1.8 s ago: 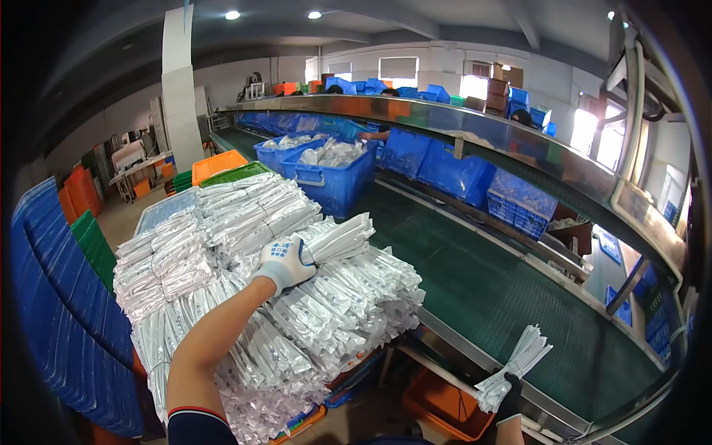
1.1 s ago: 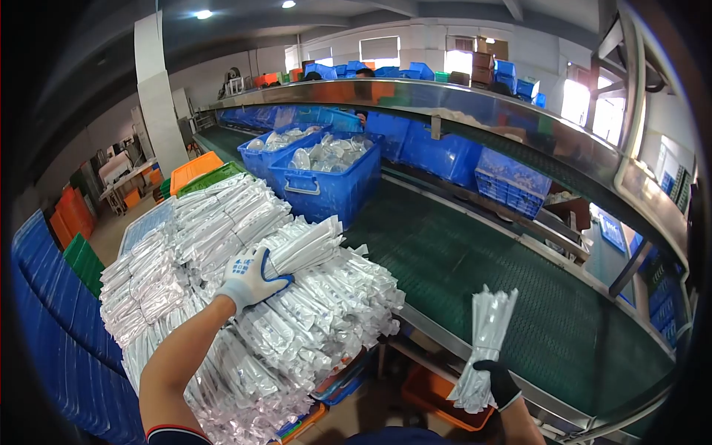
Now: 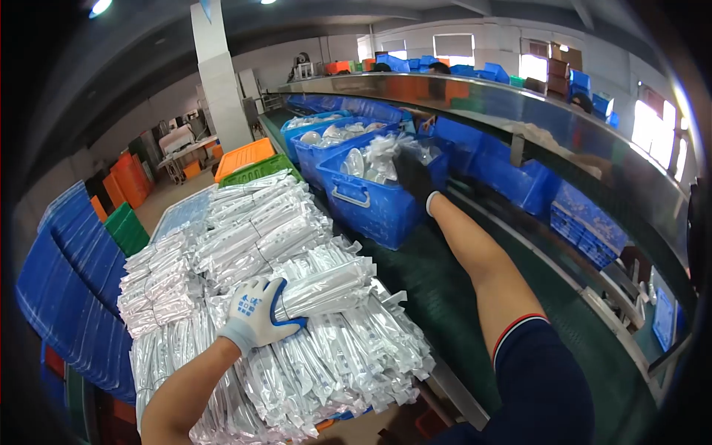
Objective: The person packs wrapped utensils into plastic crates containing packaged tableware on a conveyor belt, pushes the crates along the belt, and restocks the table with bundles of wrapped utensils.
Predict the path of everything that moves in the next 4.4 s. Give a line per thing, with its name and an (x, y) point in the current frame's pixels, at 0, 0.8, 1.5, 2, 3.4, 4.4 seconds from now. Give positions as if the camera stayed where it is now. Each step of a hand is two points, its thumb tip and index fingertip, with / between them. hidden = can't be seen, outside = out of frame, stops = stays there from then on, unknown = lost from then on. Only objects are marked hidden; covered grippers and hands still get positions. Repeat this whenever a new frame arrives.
blue crate with white handles: (380, 189) (388, 186) (427, 222) (515, 306) hidden hidden
bundle of wrapped utensils: (318, 291) (313, 300) (318, 284) (319, 282) (343, 298) (564, 308)
blue crate of tableware: (336, 145) (336, 145) (336, 145) (336, 145) (336, 145) (491, 255)
left hand: (295, 326)/(279, 282) (297, 327)/(284, 279) (293, 320)/(281, 280) (294, 319)/(278, 283) (280, 321)/(255, 272) (285, 310)/(285, 269)
right hand: (390, 165)/(393, 154) (350, 192)/(364, 186) (425, 234)/(432, 221) (624, 315)/(626, 296) (398, 308)/(386, 279) (562, 244)/(560, 237)

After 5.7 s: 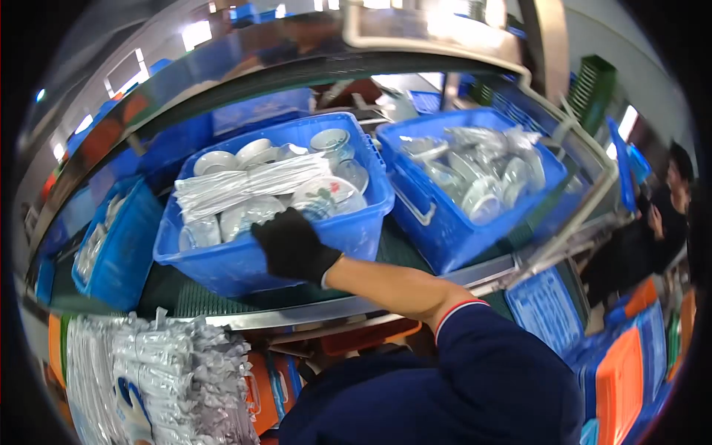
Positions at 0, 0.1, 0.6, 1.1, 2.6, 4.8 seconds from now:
blue crate of tableware: (276, 211) (282, 214) (230, 245) (200, 279) (200, 279) hidden
light blue crate with green handles: (115, 245) (115, 245) (115, 245) (115, 245) (115, 245) (169, 204)
bundle of wrapped utensils: hidden hidden hidden (117, 349) (152, 240) (226, 155)
left hand: (130, 389)/(118, 380) (128, 387)/(118, 379) (110, 380)/(101, 373) (107, 380)/(99, 375) (109, 381)/(100, 375) (92, 343)/(89, 339)
right hand: (271, 248)/(265, 239) (264, 261)/(262, 251) (277, 229)/(279, 220) (132, 360)/(115, 331) (157, 261)/(156, 249) (207, 180)/(209, 175)

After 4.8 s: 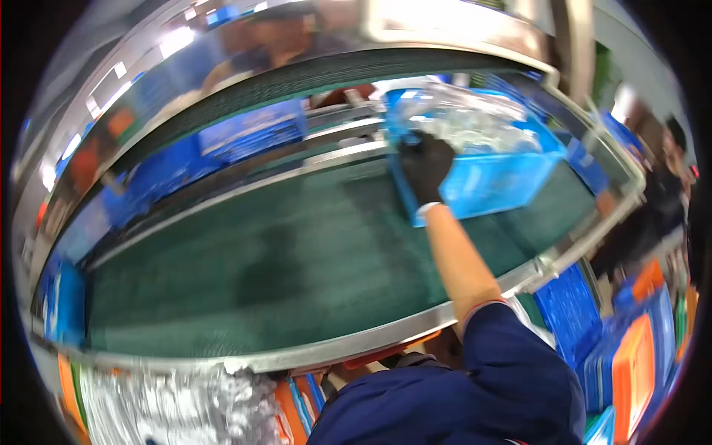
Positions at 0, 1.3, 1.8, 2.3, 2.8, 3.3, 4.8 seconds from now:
light blue crate with green handles: (473, 150) (553, 180) (553, 180) (553, 180) (553, 180) (553, 180) hidden
blue crate with green handles: hidden (125, 342) (125, 342) (125, 342) (221, 256) (211, 313) (485, 184)
bundle of wrapped utensils: hidden (166, 415) (168, 343) (210, 200) (508, 146) stops
left hand: outside/(148, 436) outside outside outside/(135, 443) outside/(137, 442) outside/(138, 444) outside
right hand: (405, 139)/(413, 133) (203, 437)/(162, 404) (206, 391)/(166, 363) (208, 223)/(209, 217) (297, 265)/(300, 260) (230, 265)/(225, 246) outside

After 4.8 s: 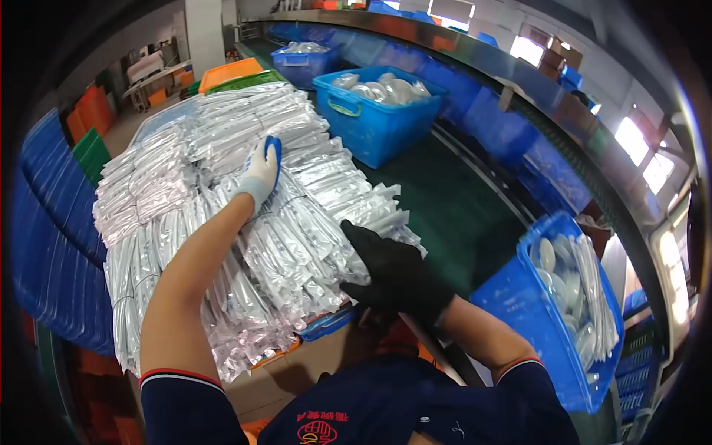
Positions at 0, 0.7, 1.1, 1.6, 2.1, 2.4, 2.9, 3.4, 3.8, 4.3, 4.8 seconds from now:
light blue crate with green handles: (380, 113) (380, 113) (380, 113) (380, 113) (447, 156) (447, 151) (455, 155) (534, 230) (616, 390) stops
bundle of wrapped utensils: (311, 228) (317, 199) (352, 193) (470, 178) (471, 142) stops
bundle of wrapped utensils: hidden hidden hidden hidden hidden hidden hidden hidden hidden (273, 244) (292, 208)
left hand: (273, 144)/(268, 136) (276, 145)/(259, 138) (278, 145)/(258, 135) (280, 150)/(264, 136) (277, 154)/(260, 138) (277, 157)/(258, 139) (278, 159)/(259, 139) (271, 155)/(253, 140) (274, 163)/(261, 144) (284, 149)/(272, 151) (258, 140)/(243, 138)
right hand: (350, 285)/(347, 227) (338, 236)/(345, 194) (396, 237)/(399, 213) (490, 226)/(485, 210) (439, 153)/(444, 140) (385, 144)/(391, 138) (393, 146)/(394, 139) (561, 293)/(554, 283) (528, 297)/(529, 290) (285, 309)/(294, 237) (347, 240)/(343, 197)

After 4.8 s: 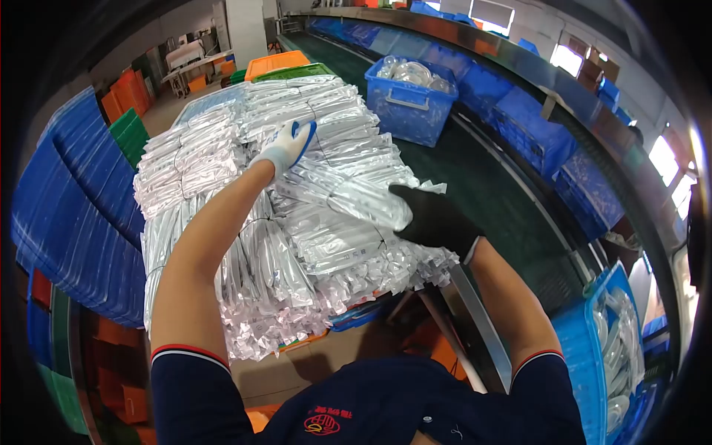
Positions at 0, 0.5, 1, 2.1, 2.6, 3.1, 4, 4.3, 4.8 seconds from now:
blue crate with white handles: (411, 98) (411, 98) (411, 98) (591, 188) (545, 194) (529, 238) outside stops
bundle of wrapped utensils: (343, 195) (327, 188) (370, 176) (552, 176) stops
bundle of wrapped utensils: hidden (277, 266) (277, 266) (277, 266) (277, 266) (277, 266) (273, 263) (287, 214) (287, 203)
bundle of wrapped utensils: hidden hidden hidden hidden hidden hidden (205, 281) (205, 281) (193, 264)
left hand: (311, 125)/(295, 123) (266, 176)/(260, 153) (263, 171)/(254, 142) (262, 172)/(253, 140) (263, 174)/(251, 147) (268, 169)/(254, 144) (251, 194)/(243, 158) (202, 232)/(192, 195) (204, 264)/(210, 219)
right hand: (396, 232)/(394, 188) (361, 223)/(363, 181) (408, 225)/(403, 202) (491, 207)/(506, 190) (481, 191)/(495, 195) (560, 312)/(574, 311) (278, 321)/(292, 254) (316, 241)/(316, 205) (312, 238)/(319, 184)

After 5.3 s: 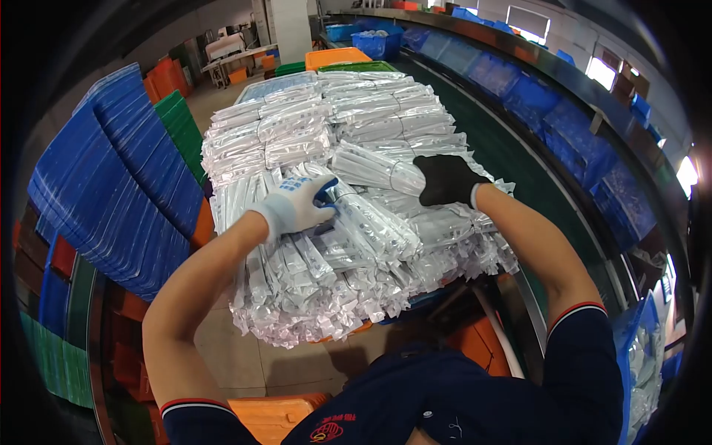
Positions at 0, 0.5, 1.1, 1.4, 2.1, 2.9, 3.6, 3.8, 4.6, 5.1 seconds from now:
bundle of wrapped utensils: (384, 172) (507, 218) (497, 242) (506, 241) (582, 354) (585, 391) (648, 336) (650, 297) (632, 285) (632, 285)
bundle of wrapped utensils: (358, 217) (385, 216) (458, 172) (476, 188) (500, 205) (488, 189) (490, 189) (493, 188) (474, 184) (471, 181)
blue crate of tableware: hidden hidden hidden hidden hidden (662, 291) (662, 291) (662, 291) (657, 328) (637, 327)
left hand: (334, 217)/(331, 184) (332, 224)/(365, 190) (379, 198)/(385, 176) (430, 201)/(419, 163) (420, 204)/(420, 168) (408, 192)/(411, 159) (411, 201)/(414, 165) (416, 203)/(417, 165) (397, 196)/(405, 162) (390, 193)/(400, 162)
right hand: (428, 198)/(426, 175) (514, 239)/(499, 232) (497, 247)/(484, 247) (509, 258)/(497, 254) (575, 338)/(586, 334) (596, 391)/(591, 383) (660, 333)/(647, 325) (662, 280)/(653, 279) (640, 372)/(651, 361) (614, 401)/(625, 398)

